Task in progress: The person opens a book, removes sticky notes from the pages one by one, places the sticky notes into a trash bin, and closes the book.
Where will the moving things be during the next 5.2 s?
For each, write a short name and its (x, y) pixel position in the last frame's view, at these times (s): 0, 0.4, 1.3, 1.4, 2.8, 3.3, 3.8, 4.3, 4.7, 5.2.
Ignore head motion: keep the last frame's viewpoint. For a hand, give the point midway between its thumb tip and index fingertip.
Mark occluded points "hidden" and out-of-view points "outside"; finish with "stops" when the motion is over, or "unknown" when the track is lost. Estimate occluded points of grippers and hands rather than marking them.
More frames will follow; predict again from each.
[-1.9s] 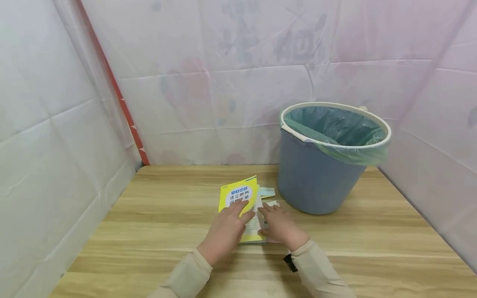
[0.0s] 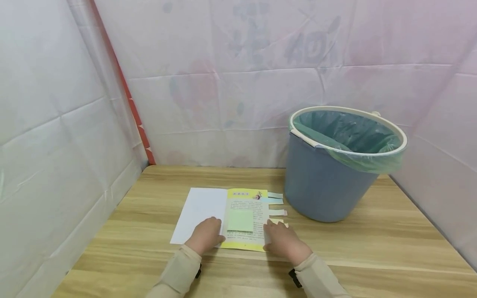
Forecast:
green square sticky note: (240, 220) (240, 220) hidden hidden (245, 207) (249, 205) (253, 199) (264, 190) (271, 183) (306, 135)
right hand: (273, 241) (272, 241) (246, 230) (247, 229) (264, 212) (268, 207) (270, 203) (282, 198) (296, 186) (338, 137)

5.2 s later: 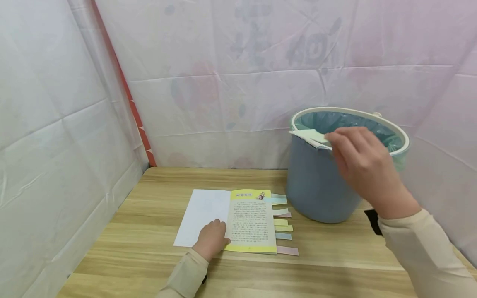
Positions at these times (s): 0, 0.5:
green square sticky note: (310, 137) (348, 125)
right hand: (342, 138) (373, 121)

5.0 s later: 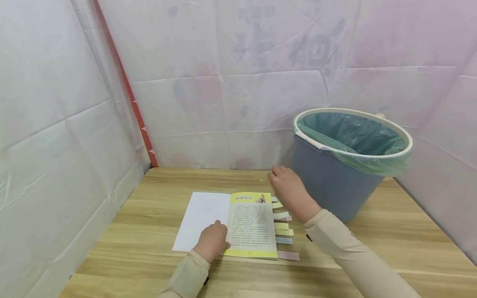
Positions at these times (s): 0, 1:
light blue sticky tab: (265, 179) (342, 124)
right hand: (282, 181) (365, 124)

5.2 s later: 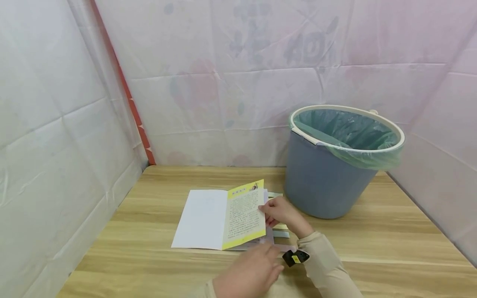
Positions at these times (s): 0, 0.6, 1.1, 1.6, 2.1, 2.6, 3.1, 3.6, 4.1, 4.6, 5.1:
pale green square sticky note: hidden (249, 228) (249, 228) (249, 228) (244, 227) (244, 223) (246, 219) (248, 216) (249, 214) (251, 211) (255, 209)
left hand: (283, 260) (252, 236) (236, 232) (235, 240) (234, 247) stops
right hand: (268, 215) (270, 226) (276, 245) (276, 244) (258, 238) (260, 228) (262, 222) (265, 220) (266, 217) (269, 215) (274, 212)

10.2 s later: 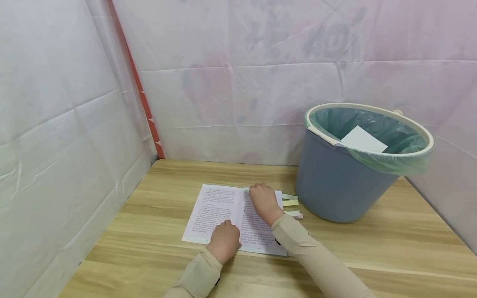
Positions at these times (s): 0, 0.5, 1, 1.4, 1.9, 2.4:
pale green square sticky note: (247, 189) (251, 186) (256, 183) (264, 176) (272, 158) hidden
right hand: (264, 197) (268, 191) (273, 189) (280, 185) (292, 165) unknown

